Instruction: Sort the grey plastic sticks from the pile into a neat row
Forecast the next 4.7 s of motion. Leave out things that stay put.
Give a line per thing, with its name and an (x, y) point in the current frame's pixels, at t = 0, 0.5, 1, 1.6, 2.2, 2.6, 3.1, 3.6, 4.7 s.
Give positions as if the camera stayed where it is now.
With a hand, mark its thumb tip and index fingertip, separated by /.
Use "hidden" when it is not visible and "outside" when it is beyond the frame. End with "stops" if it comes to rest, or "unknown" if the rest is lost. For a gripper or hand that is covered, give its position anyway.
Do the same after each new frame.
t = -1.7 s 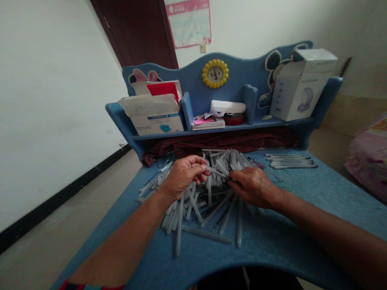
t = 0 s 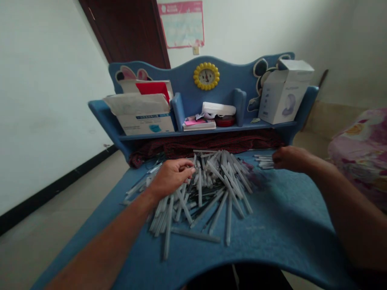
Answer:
grey plastic pen barrel: (272, 164) (270, 165) (274, 167) (280, 172) stops
left hand: (196, 171)/(195, 170) (192, 179)/(193, 180) (202, 198)/(200, 201) (199, 214)/(197, 217) (203, 207)/(201, 210) (198, 192)/(197, 196) (200, 188)/(197, 189) (197, 183)/(196, 181) (193, 187)/(193, 184)
right hand: (277, 165)/(278, 168) (278, 163)/(275, 166) (258, 167)/(259, 166) (236, 178)/(239, 182) (224, 197)/(228, 201) (217, 218)/(220, 222) (214, 212)/(218, 218) (208, 214)/(211, 219) (229, 163)/(228, 168)

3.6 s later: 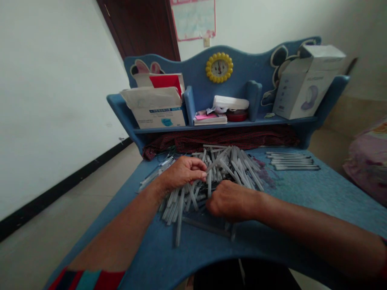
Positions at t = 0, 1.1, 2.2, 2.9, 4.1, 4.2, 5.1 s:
grey plastic pen barrel: (214, 164) (215, 166) (218, 159) (233, 154) (230, 158) (229, 158) (211, 159)
left hand: (208, 176)/(206, 174) (205, 179)/(204, 177) (215, 176)/(215, 173) (206, 176)/(204, 175) (202, 171)/(200, 172) (205, 172)/(201, 171) (211, 174)/(212, 169)
right hand: (218, 206)/(221, 211) (241, 158)/(240, 163) (215, 166)/(216, 166) (227, 153)/(230, 158) (223, 159)/(225, 163) (223, 159)/(225, 162) (231, 195)/(233, 194)

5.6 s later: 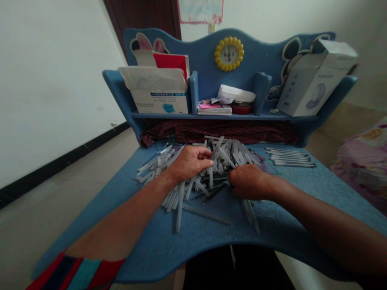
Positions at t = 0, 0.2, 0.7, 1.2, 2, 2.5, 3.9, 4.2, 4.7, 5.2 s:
grey plastic pen barrel: (215, 151) (216, 151) (216, 150) (219, 151) (224, 158) (226, 159) (225, 162) (225, 163) stops
small black pen tip: hidden hidden (230, 166) (243, 154) (242, 145) (239, 147) (237, 150) (238, 153) (237, 157) (236, 158)
left hand: (214, 165)/(215, 161) (214, 164)/(215, 161) (215, 165)/(216, 161) (217, 166)/(219, 161) (221, 172)/(221, 171) (222, 175)/(223, 174) (221, 176)/(222, 174) (220, 176)/(221, 176) (217, 178)/(218, 178) (217, 176)/(217, 176)
right hand: (237, 187)/(235, 186) (236, 189)/(234, 187) (233, 169)/(229, 170) (246, 155)/(240, 154) (245, 145)/(242, 144) (242, 147)/(240, 146) (240, 150)/(237, 149) (240, 155)/(238, 153) (239, 159)/(240, 166) (238, 158)/(238, 164)

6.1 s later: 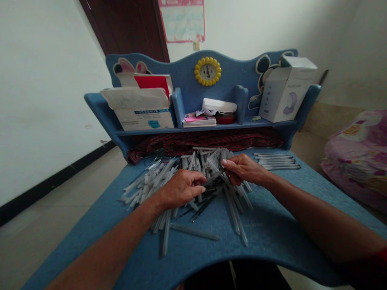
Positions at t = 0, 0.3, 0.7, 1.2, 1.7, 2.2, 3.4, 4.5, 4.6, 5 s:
grey plastic pen barrel: (211, 178) (211, 179) (212, 175) (213, 171) (208, 177) (222, 168) (205, 177) (207, 175) (207, 175) (207, 178)
left hand: (204, 190)/(206, 190) (204, 190)/(207, 190) (203, 183)/(205, 183) (200, 176)/(201, 179) (204, 181)/(205, 179) (194, 176)/(195, 175) (193, 164)/(193, 154) (197, 165)/(194, 161) (198, 167)/(197, 162) (199, 169)/(196, 171)
right hand: (221, 164)/(231, 177) (221, 167)/(232, 178) (221, 166)/(232, 176) (222, 162)/(232, 173) (219, 178)/(220, 180) (230, 174)/(230, 175) (221, 190)/(222, 194) stops

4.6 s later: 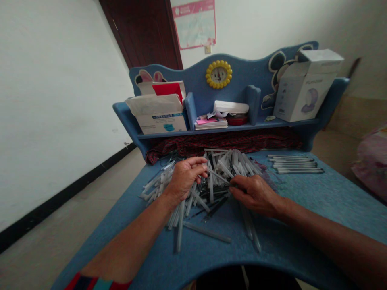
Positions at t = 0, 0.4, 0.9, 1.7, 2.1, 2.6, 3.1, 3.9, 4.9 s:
grey plastic pen barrel: (218, 176) (218, 179) (220, 178) (286, 168) (297, 169) (295, 170) (297, 172) (300, 176) (300, 176)
grey plastic pen barrel: (212, 186) (212, 186) (212, 186) (212, 186) (212, 186) (212, 186) (209, 180) (204, 170) (190, 160)
left hand: (209, 167)/(208, 163) (210, 169)/(207, 172) (214, 170)/(208, 172) (215, 170)/(214, 169) (209, 170)/(209, 169) (209, 179)/(210, 178) (215, 185)/(212, 178) (209, 172)/(206, 163) (195, 160)/(192, 159)
right hand: (233, 189)/(233, 194) (230, 190)/(234, 194) (230, 188)/(235, 195) (285, 165)/(284, 168) (308, 174)/(305, 176) (311, 171)/(306, 174) (281, 177)/(282, 177) (227, 202)/(228, 209) (223, 190)/(228, 199)

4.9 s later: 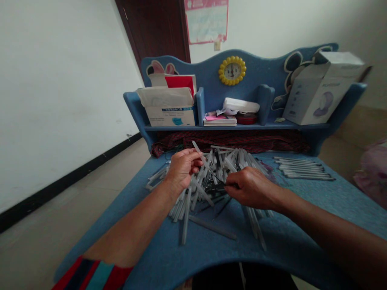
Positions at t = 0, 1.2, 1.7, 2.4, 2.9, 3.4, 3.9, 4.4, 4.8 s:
grey plastic pen barrel: (200, 154) (207, 161) (203, 155) (194, 148) (201, 152) (203, 154) (200, 153) (201, 155) (207, 161)
thin black pen refill: (230, 186) (227, 174) (218, 162) (218, 149) hidden hidden hidden hidden hidden
small black pen tip: hidden hidden hidden hidden hidden hidden (214, 181) (211, 176) (197, 185)
left hand: (204, 155)/(200, 153) (210, 160)/(206, 160) (204, 155)/(204, 155) (194, 148)/(194, 148) (200, 152)/(200, 152) (203, 153)/(202, 153) (201, 152)/(199, 152) (203, 154)/(201, 154) (210, 159)/(205, 161)
right hand: (230, 186)/(236, 195) (235, 179)/(241, 185) (212, 151)/(226, 159) (223, 153)/(229, 161) (220, 191)/(217, 194) (220, 192)/(218, 196) (215, 186)/(215, 184) (210, 180)/(212, 178) (203, 188)/(201, 191)

